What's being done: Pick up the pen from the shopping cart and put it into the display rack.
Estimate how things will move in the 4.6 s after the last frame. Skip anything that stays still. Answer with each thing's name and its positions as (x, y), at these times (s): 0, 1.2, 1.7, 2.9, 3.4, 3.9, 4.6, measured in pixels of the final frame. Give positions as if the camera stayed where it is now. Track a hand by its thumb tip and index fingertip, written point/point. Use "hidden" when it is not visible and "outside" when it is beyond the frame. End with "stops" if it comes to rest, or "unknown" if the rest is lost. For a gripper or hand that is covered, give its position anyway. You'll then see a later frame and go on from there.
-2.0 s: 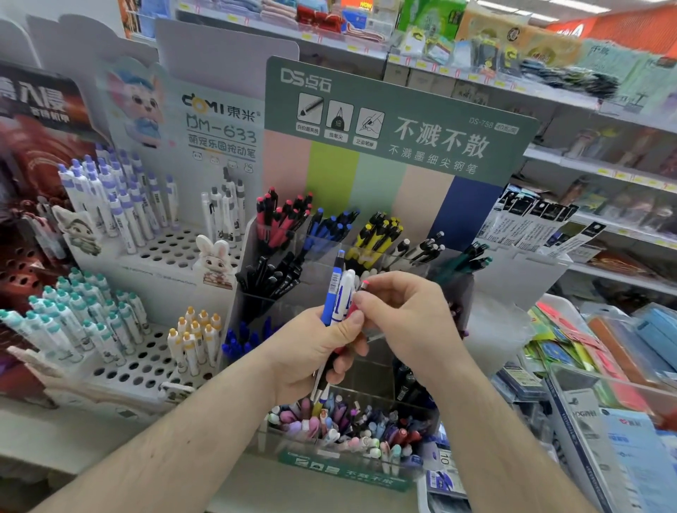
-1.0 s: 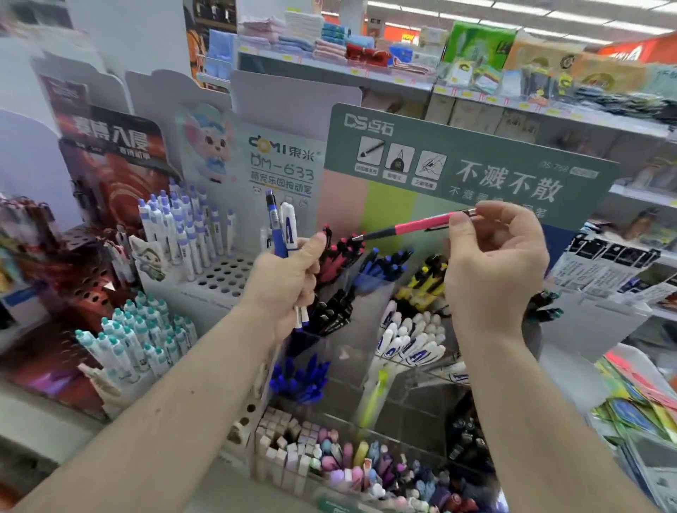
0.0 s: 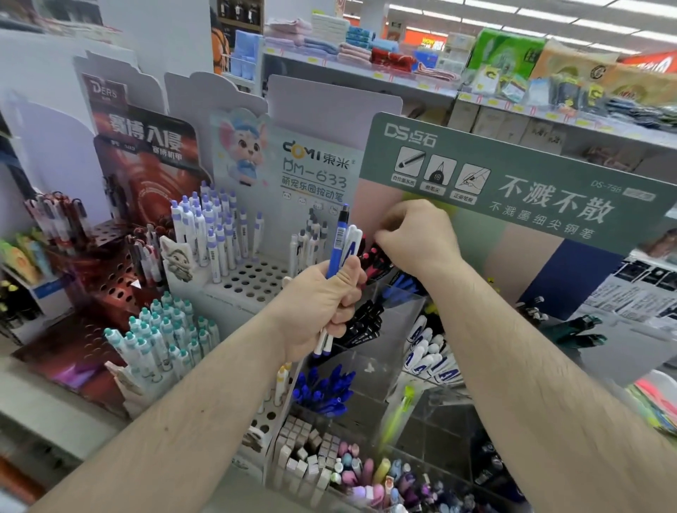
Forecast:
white pen with blue clip: (342, 283) (514, 350) (500, 366) hidden hidden hidden hidden
white pen with blue clip: (337, 286) (485, 382) (460, 379) (524, 368) (533, 367) (511, 381) hidden
blue pen with black grip: (335, 257) (448, 328) (430, 345) (438, 346) (428, 339) (424, 337) (473, 328)
left hand: (359, 258)/(361, 282) (473, 343)/(499, 351) (459, 347)/(481, 346) (475, 358)/(497, 359) (466, 352)/(484, 350) (459, 351)/(480, 351) (423, 323)/(450, 324)
right hand: (385, 234)/(381, 233) (579, 358)/(590, 351) (523, 352)/(513, 340) (571, 364)/(579, 362) (552, 344)/(553, 332) (526, 348)/(507, 330) (514, 311)/(514, 306)

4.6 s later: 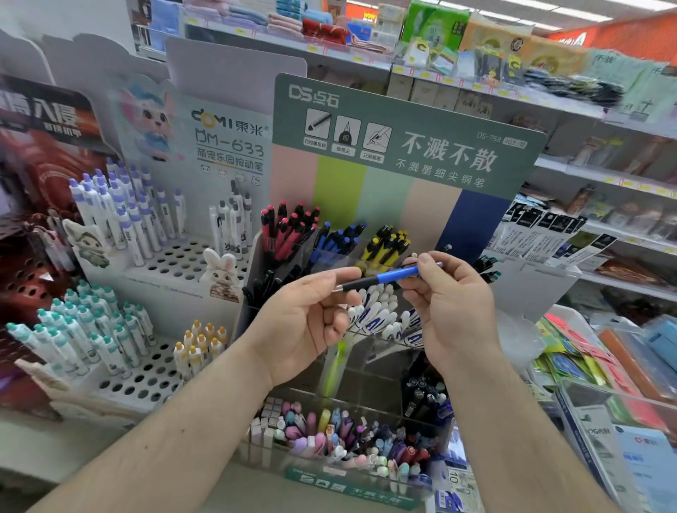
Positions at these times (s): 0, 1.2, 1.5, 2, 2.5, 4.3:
blue pen with black grip: (387, 277) (417, 213) (361, 224) (339, 252) hidden hidden
left hand: (334, 274)/(362, 274) (360, 231)/(365, 231) (345, 217)/(349, 219) (349, 221)/(357, 216) (312, 232)/(331, 223) outside
right hand: (420, 257)/(420, 253) (452, 196)/(462, 180) (389, 200)/(387, 189) (359, 227)/(354, 217) (328, 239)/(319, 224) outside

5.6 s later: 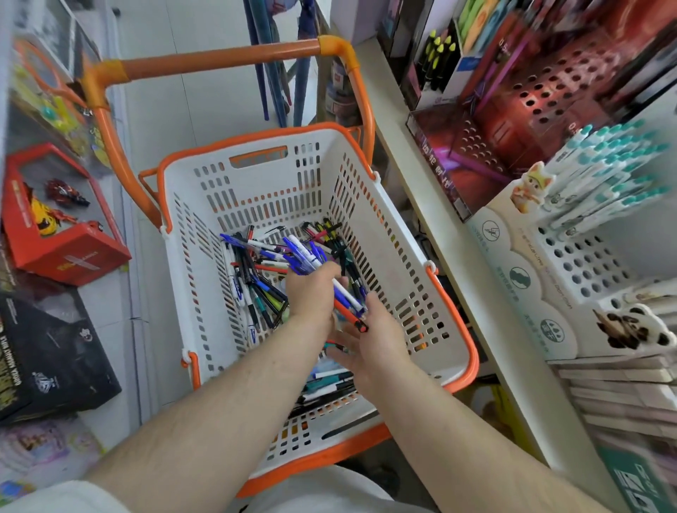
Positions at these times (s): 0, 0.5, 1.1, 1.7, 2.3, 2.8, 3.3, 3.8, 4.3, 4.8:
bunch of assorted pens: (320, 277) (333, 268) (317, 266) (335, 352) (335, 326) (411, 299) (581, 312) outside outside outside
red pen: hidden hidden hidden hidden hidden (424, 308) (596, 327) outside outside outside
teal pen with black grip: hidden hidden hidden hidden hidden (406, 306) (574, 317) outside outside outside
left hand: (336, 273)/(323, 265) (355, 263)/(342, 254) (339, 263)/(335, 265) (314, 346)/(323, 340) (331, 351)/(324, 342) (420, 334)/(425, 323) (620, 355)/(625, 332) outside outside outside
right hand: (363, 294)/(340, 307) (391, 284)/(368, 288) (386, 279)/(355, 299) (413, 293)/(386, 309) (419, 281)/(391, 300) (460, 223)/(446, 216) outside/(670, 256) outside outside outside

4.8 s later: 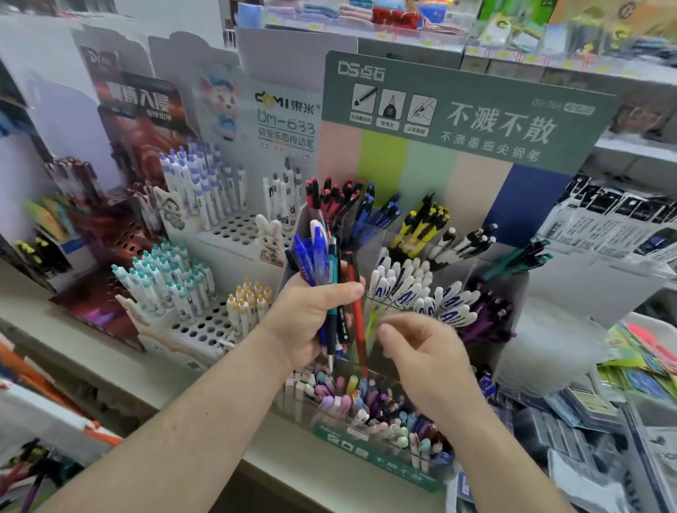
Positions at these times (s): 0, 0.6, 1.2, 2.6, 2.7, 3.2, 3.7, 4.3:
bunch of assorted pens: (326, 291) (281, 275) (270, 286) (291, 293) (290, 296) (257, 283) (230, 264) (222, 273)
red pen: (358, 315) (395, 255) (349, 283) hidden hidden hidden hidden hidden
black pen: hidden hidden (279, 286) (328, 302) (332, 307) (336, 292) (328, 277) (334, 238)
teal pen with black grip: (332, 298) (290, 285) (279, 294) (302, 303) (300, 306) (260, 287) (242, 273) (236, 280)
left hand: (363, 290)/(365, 284) (316, 276)/(310, 261) (302, 282)/(293, 269) (322, 282)/(331, 283) (320, 286)/(323, 284) (276, 267)/(286, 256) (271, 261)/(262, 252) (250, 259)/(259, 262)
right hand: (379, 325)/(368, 326) (450, 231)/(455, 222) (357, 269)/(357, 269) (333, 317)/(330, 317) (332, 315)/(323, 319) (375, 297)/(371, 317) (373, 272)/(369, 275) (347, 218)/(357, 219)

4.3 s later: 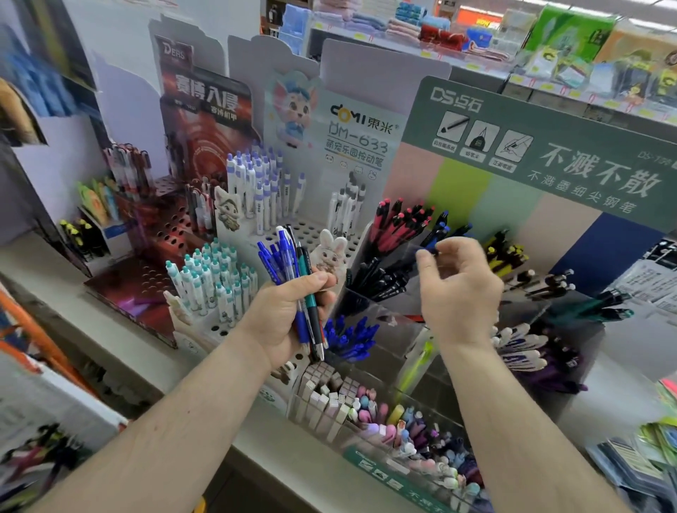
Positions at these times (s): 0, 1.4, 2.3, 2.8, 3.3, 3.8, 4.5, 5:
bunch of assorted pens: (297, 289) (354, 325) (481, 306) (501, 305) (514, 326) (506, 361) (468, 347) (452, 336)
teal pen with black grip: (310, 298) (409, 311) outside (597, 297) (579, 309) hidden hidden hidden
white pen with blue clip: hidden (365, 315) (487, 303) (508, 302) (524, 324) (524, 358) (567, 325) (568, 340)
red pen: hidden hidden (501, 341) (519, 341) (530, 359) (535, 367) (482, 343) (463, 331)
left hand: (328, 278)/(334, 282) (389, 315)/(392, 314) (514, 287)/(512, 286) (543, 293)/(526, 284) (574, 330)/(551, 313) (555, 382)/(565, 374) (511, 328)/(509, 336) (491, 323)/(488, 318)
right hand: (425, 247)/(435, 249) (440, 279)/(430, 285) outside (624, 275)/(624, 263) (600, 285)/(600, 272) (556, 303)/(557, 308) (647, 319)/(662, 317) (633, 326)/(635, 318)

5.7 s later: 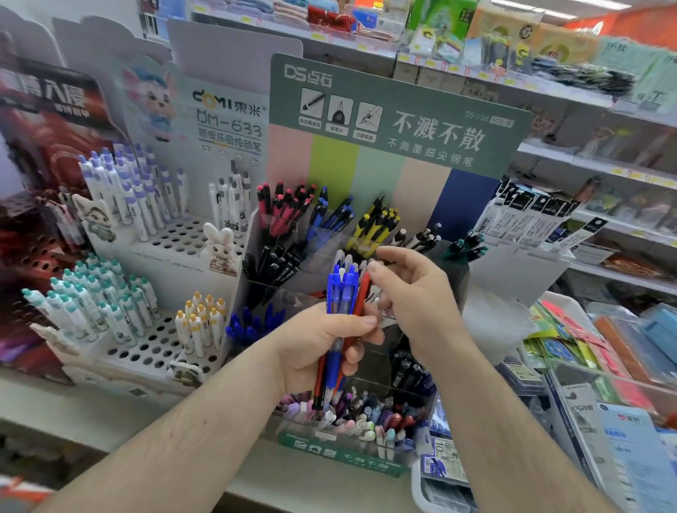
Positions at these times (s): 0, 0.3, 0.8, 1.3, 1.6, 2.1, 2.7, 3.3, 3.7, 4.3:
bunch of assorted pens: (336, 330) (313, 322) (263, 292) (233, 294) (239, 304) (259, 323) (226, 310) (203, 313) (223, 317) (260, 339)
red pen: (354, 317) (364, 303) (342, 258) (308, 273) (310, 284) hidden hidden hidden hidden hidden
translucent blue pen: hidden hidden hidden hidden (246, 303) (287, 312) (312, 275) (314, 299) (293, 338) (298, 358)
translucent blue pen: hidden hidden hidden hidden hidden (267, 320) (233, 303) (209, 306) (229, 310) (269, 336)
left hand: (382, 325)/(378, 321) (350, 297)/(367, 307) (283, 256)/(298, 258) (261, 262)/(267, 266) (272, 276)/(268, 284) (301, 307)/(315, 306) (258, 283)/(269, 287) (228, 276)/(235, 284) (248, 281)/(252, 290) (295, 323)/(284, 330)
right hand: (368, 265)/(371, 255) (401, 257)/(407, 252) (403, 255)/(404, 253) (325, 252)/(326, 256) (325, 270)/(326, 272) (296, 273)/(295, 276) (365, 256)/(360, 253) (356, 273)/(351, 281) (317, 319)/(318, 322) (323, 306)/(324, 320)

